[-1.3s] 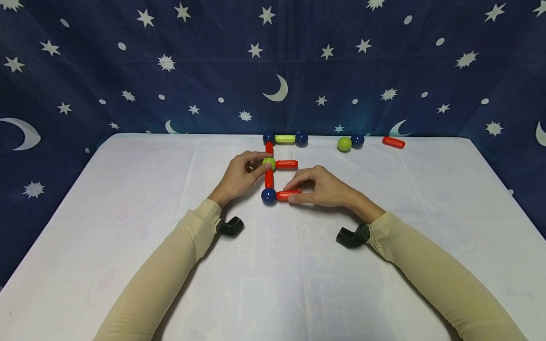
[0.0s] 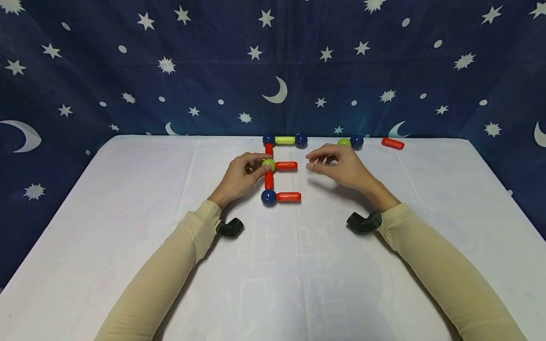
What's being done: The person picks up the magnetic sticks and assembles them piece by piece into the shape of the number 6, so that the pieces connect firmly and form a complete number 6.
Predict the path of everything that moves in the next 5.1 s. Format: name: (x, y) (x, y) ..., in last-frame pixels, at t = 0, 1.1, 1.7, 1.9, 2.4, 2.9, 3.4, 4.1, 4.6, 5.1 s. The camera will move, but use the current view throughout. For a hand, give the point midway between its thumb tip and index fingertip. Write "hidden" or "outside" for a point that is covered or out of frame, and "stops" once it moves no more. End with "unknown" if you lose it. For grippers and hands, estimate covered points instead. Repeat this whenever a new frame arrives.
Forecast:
green magnetic ball: (344, 143) (341, 147) (334, 150) (331, 150) (309, 161) (306, 165) stops
right hand: (311, 162) (342, 145) (337, 150) (333, 150) (312, 161) (308, 165) (307, 165) (307, 165) (307, 165) (315, 156)

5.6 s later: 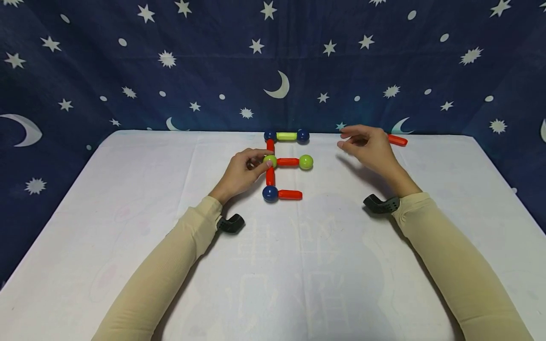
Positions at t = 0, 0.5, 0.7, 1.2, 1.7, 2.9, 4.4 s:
red magnetic stick: (397, 140) (397, 140) (397, 140) (397, 140) (396, 140) (389, 133) (383, 139)
right hand: (343, 137) (368, 126) (377, 125) (395, 127) (398, 135) (393, 123) (384, 129)

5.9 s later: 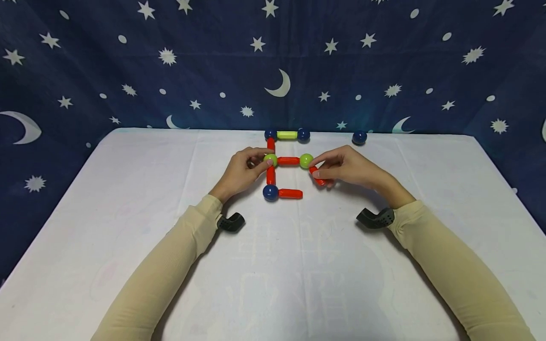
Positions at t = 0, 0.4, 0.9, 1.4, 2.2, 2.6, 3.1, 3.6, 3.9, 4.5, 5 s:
right hand: (314, 171) (309, 172) (305, 173) (307, 173) (318, 159) (333, 145) (354, 133) (368, 127) (365, 132) (360, 139) (360, 137)

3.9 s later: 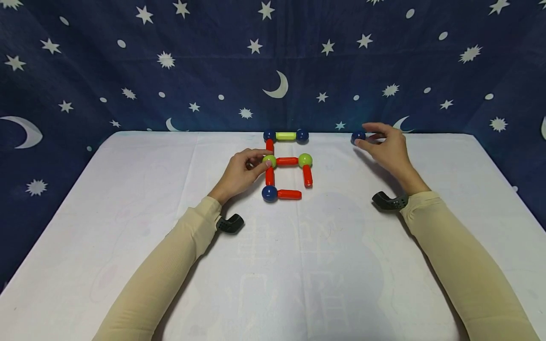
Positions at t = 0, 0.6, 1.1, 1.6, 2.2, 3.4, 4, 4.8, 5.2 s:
blue magnetic ball: (358, 137) (357, 141) (356, 140) (349, 144) (326, 168) (312, 192) stops
right hand: (363, 133) (358, 139) (358, 137) (350, 143) (328, 169) (313, 194) stops

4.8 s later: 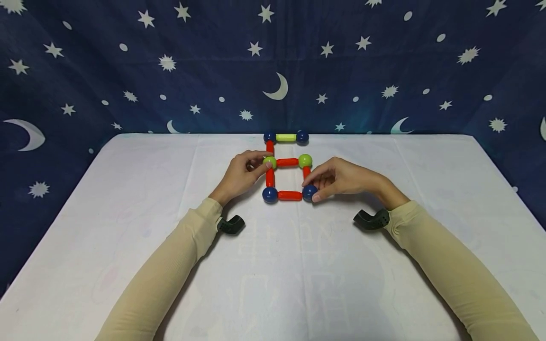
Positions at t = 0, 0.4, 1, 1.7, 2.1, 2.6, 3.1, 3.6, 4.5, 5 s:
left hand: (273, 160) (273, 160) (273, 160) (273, 160) (273, 160) (273, 160) (273, 160) (273, 160) (274, 192) (273, 196)
right hand: (311, 194) (311, 194) (313, 156) (309, 158) (309, 158) (307, 165) (310, 193) stops

